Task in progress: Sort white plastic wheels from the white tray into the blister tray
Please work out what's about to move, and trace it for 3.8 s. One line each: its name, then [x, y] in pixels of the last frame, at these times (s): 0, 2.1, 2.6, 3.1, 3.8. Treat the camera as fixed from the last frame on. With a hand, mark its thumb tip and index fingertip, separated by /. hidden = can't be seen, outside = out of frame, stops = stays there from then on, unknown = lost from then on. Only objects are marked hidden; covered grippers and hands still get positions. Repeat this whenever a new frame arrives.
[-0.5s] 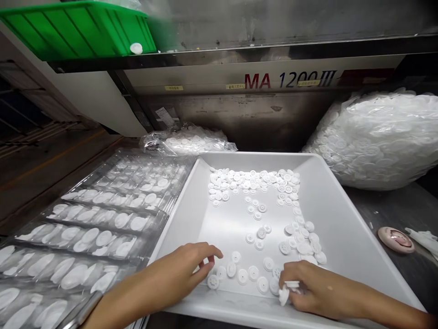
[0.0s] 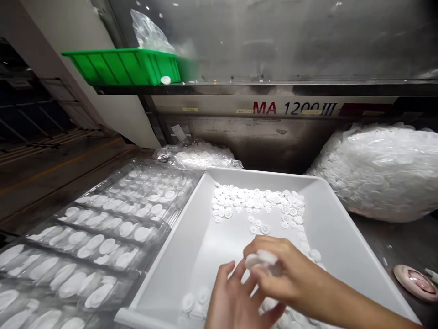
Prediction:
handful of white plastic wheels: [262, 263] [240, 288] stops
left hand: [235, 262]/[250, 261] [224, 256]/[229, 244] [228, 259]/[229, 244] stops

